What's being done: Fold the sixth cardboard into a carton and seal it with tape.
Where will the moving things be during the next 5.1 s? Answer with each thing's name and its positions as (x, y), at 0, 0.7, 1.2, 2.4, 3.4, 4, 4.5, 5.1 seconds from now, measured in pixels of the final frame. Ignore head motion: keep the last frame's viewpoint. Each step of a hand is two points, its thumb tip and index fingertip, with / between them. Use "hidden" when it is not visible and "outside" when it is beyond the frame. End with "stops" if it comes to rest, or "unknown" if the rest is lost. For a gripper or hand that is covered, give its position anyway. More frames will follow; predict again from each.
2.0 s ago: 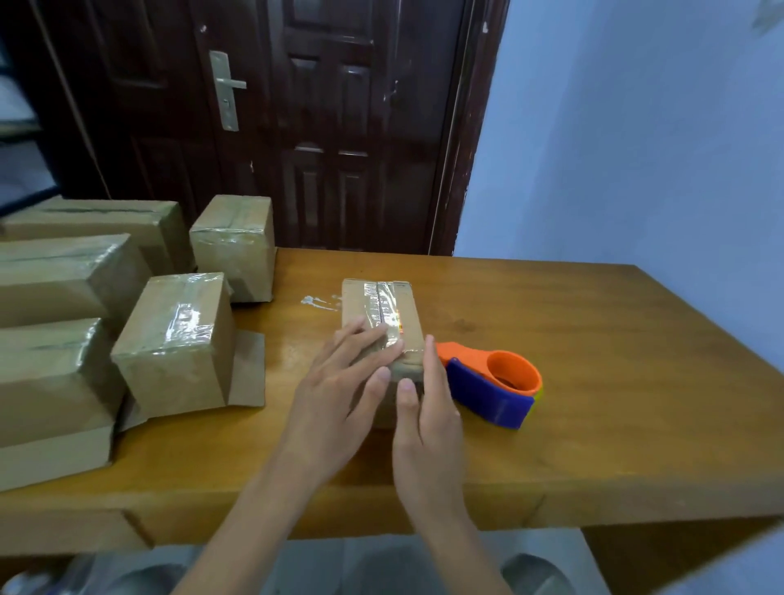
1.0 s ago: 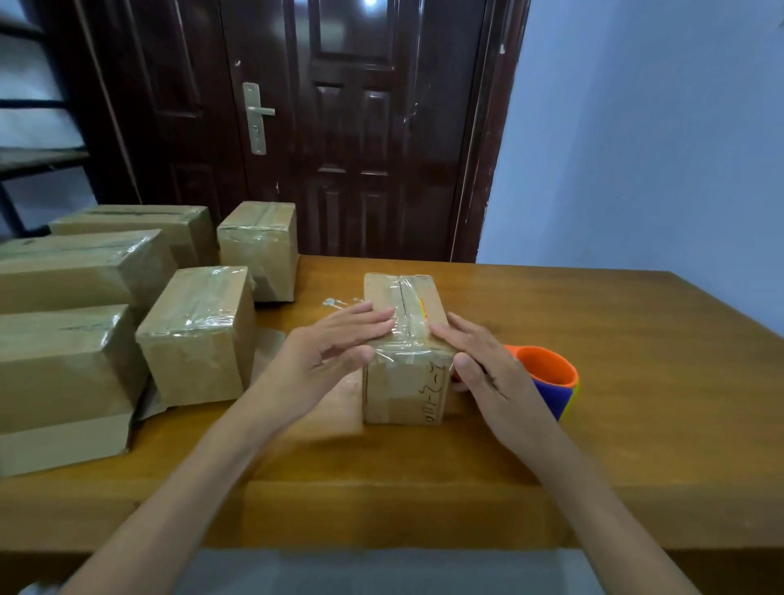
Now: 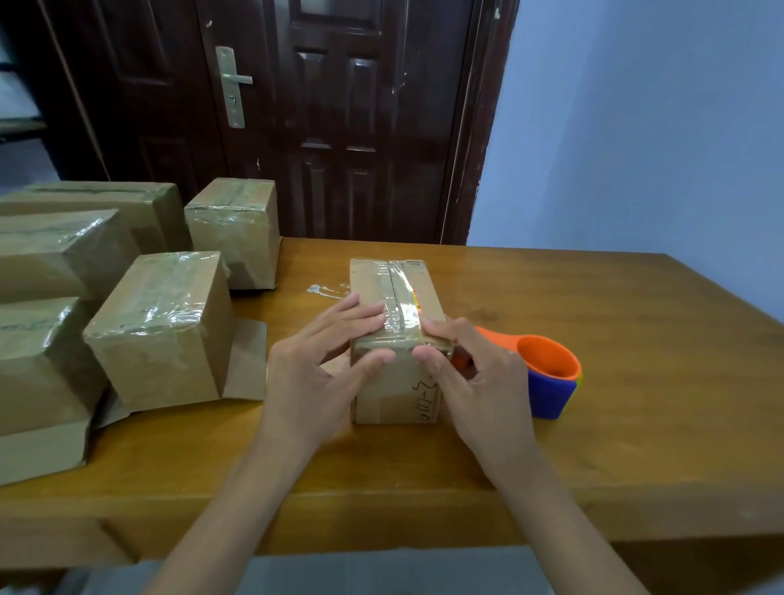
small cardboard carton with white label and yellow sticker: (398, 341) (398, 341) (355, 351) (399, 362) (395, 356) stops
orange and blue tape dispenser: (537, 372) (537, 372) (537, 372) (517, 371) (586, 386) (547, 400) (536, 408) (530, 415)
left hand: (388, 351)/(377, 309) (396, 349)/(382, 307) (390, 356)/(401, 312) (432, 386)/(403, 357) (471, 339)/(488, 366) (431, 330)/(464, 382) (443, 360)/(443, 385) (410, 360)/(416, 377)
right hand: (427, 342)/(429, 316) (416, 344)/(430, 317) (467, 294)/(478, 261) (510, 369)/(508, 325) (625, 365)/(550, 316) (587, 370)/(519, 327) (579, 380)/(510, 337) (539, 380)/(497, 348)

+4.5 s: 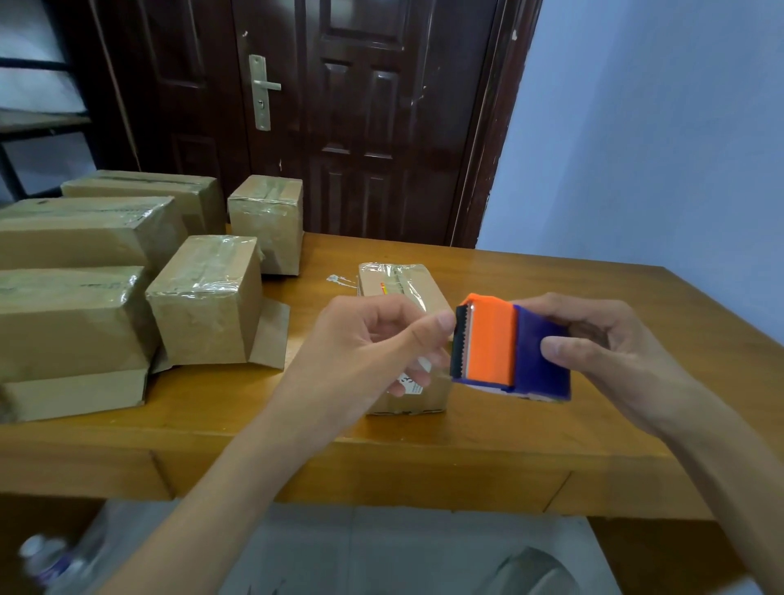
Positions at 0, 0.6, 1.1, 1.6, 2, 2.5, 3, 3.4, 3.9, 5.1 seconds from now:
small cardboard carton with white label and yellow sticker: (404, 334) (404, 334) (404, 334) (404, 334) (404, 334) (404, 334) (404, 334) (405, 318) (407, 317) (410, 314)
orange and blue tape dispenser: (512, 348) (507, 353) (538, 315) (544, 306) (533, 311) (514, 331) (509, 337) (515, 335) (529, 324) (539, 342)
left hand: (446, 313)/(445, 342) (420, 321)/(423, 337) (368, 305)/(378, 322) (357, 324)/(373, 341) (354, 323)/(369, 345) (357, 332)/(377, 363) (358, 314)/(364, 337) (423, 335)/(435, 311) (428, 341)/(437, 310) (433, 342)/(441, 311)
right hand: (549, 339)/(500, 309) (520, 339)/(490, 317) (535, 311)/(513, 294) (534, 286)/(519, 296) (521, 292)/(507, 301) (502, 309)/(489, 320) (501, 313)/(483, 321) (510, 315)/(491, 323) (525, 323)/(505, 310) (464, 338)/(464, 305)

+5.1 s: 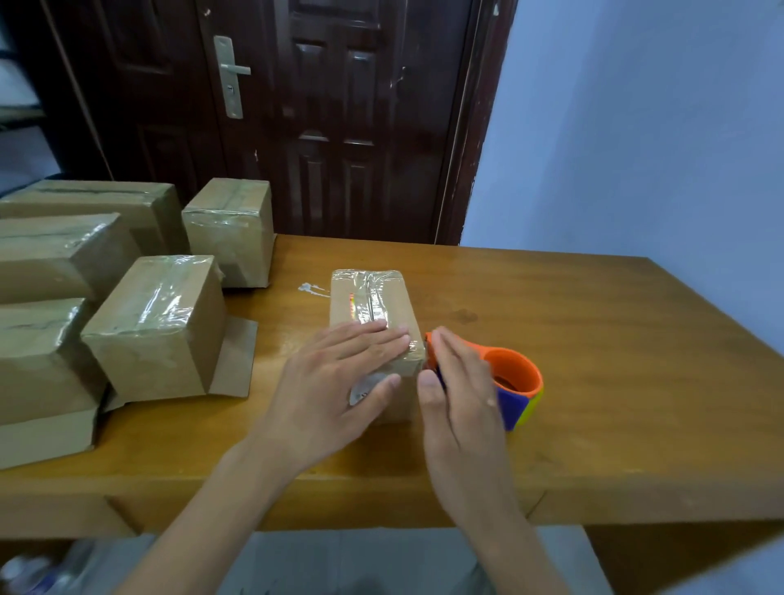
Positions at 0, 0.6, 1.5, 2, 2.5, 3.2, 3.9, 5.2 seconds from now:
small cardboard carton with white label and yellow sticker: (376, 340) (374, 349) (372, 343) (371, 342) (370, 338) (355, 331) (363, 326) (350, 348)
left hand: (399, 372)/(408, 336) (303, 321)/(323, 294) (344, 359)/(350, 334) (365, 359)/(350, 335) (344, 364)/(348, 332) (334, 341)/(335, 321) (367, 374)/(347, 325) (298, 316)/(297, 281)
right hand: (429, 371)/(433, 330) (440, 355)/(435, 309) (424, 362)/(415, 331) (403, 356)/(411, 335) (398, 352)/(408, 336) (384, 339)/(393, 319) (425, 326)/(417, 307) (434, 300)/(427, 313)

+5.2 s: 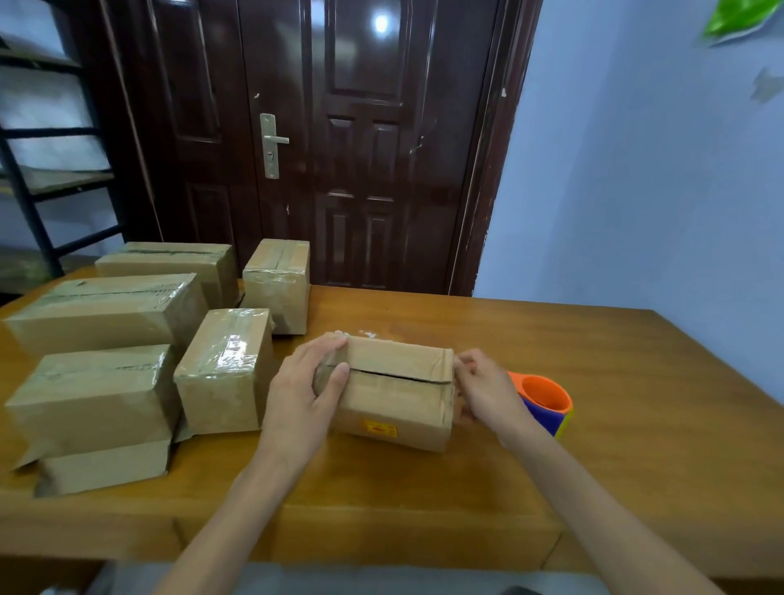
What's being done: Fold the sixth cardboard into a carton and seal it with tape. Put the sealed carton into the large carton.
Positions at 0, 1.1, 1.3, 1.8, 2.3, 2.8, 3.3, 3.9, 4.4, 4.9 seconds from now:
small cardboard carton with white label and yellow sticker: (390, 393) (394, 308) (394, 308) (380, 300) stops
small taped cardboard carton: (225, 371) (225, 371) (225, 371) (225, 371) (232, 369) (338, 355) (380, 345) (390, 352) (389, 338) (367, 325)
left hand: (344, 364)/(342, 334) (361, 297)/(349, 288) (362, 298)/(346, 289) (265, 269)/(262, 259) (218, 326)/(212, 321) (348, 378)/(359, 328) (350, 403)/(321, 357) (357, 380)/(344, 352) (361, 362)/(346, 338) (277, 310)/(256, 276)
right hand: (456, 351)/(449, 362) (417, 309)/(452, 279) (416, 314)/(453, 280) (325, 288)/(339, 257) (248, 304)/(291, 309) (369, 301)/(399, 317) (406, 394)/(423, 356) (403, 383)/(423, 341) (403, 373)/(432, 332) (340, 294)/(343, 239)

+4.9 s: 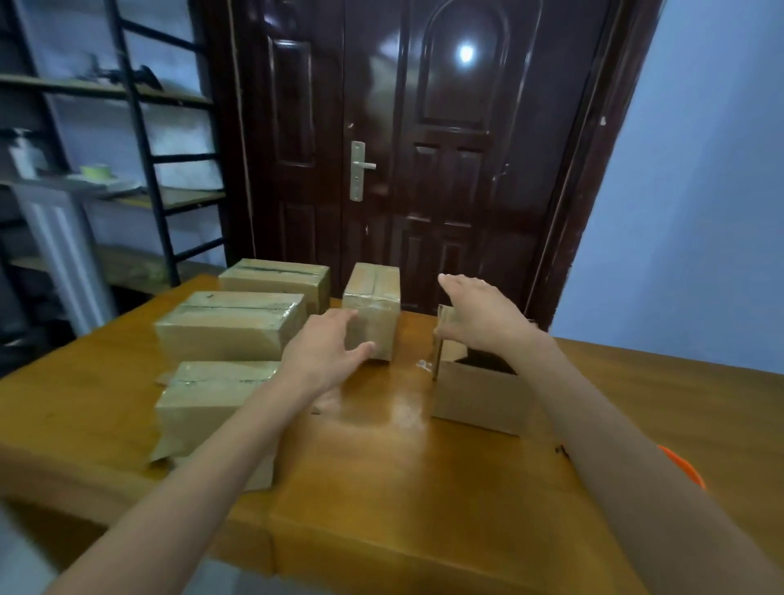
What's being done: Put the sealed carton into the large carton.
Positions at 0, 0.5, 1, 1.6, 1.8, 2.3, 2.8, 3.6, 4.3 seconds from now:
tall taped cardboard carton: (372, 309) (363, 314) (394, 277) (438, 296) (479, 426) (497, 429) stops
low taped cardboard carton: (208, 407) (208, 407) (208, 407) (208, 407) (208, 407) (208, 407) (208, 407) (178, 415) (320, 415)
left hand: (375, 337)/(357, 301) (347, 319)/(334, 297) (380, 279)/(389, 325) (401, 347)/(349, 305) (435, 448)/(384, 352) (453, 447)/(415, 372) (407, 471)/(381, 383) (118, 379)/(127, 387) (298, 445)/(273, 407)
right hand: (437, 327)/(443, 271) (331, 289)/(385, 265) (403, 267)/(459, 251) (513, 383)/(554, 323) (517, 447)/(553, 389) (521, 453)/(547, 422) (495, 513)/(528, 467) (224, 393)/(231, 405) (346, 446)/(383, 386)

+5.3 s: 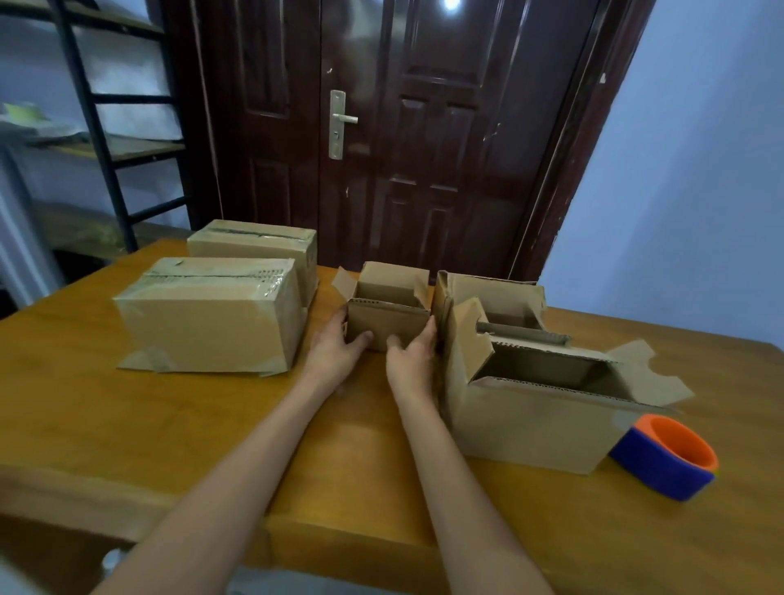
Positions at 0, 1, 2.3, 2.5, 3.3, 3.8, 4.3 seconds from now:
low taped cardboard carton: (387, 309) (387, 283) stops
long cardboard carton with yellow sticker: (214, 314) (193, 289) (372, 348) (387, 346) stops
cardboard carton marked 4-3: (255, 248) (255, 248) (255, 248) (255, 248) (255, 248) (8, 242) (259, 425)
left hand: (371, 332)/(353, 304) (62, 255)/(110, 273) (319, 372)/(303, 343) (270, 367)/(260, 341) (190, 277)/(171, 245) outside (210, 452)/(177, 384)
right hand: (393, 334)/(439, 316) (285, 241)/(275, 268) (392, 390)/(452, 381) (347, 415)/(389, 392) (259, 262)/(306, 252) (146, 226)/(144, 263) (310, 464)/(369, 402)

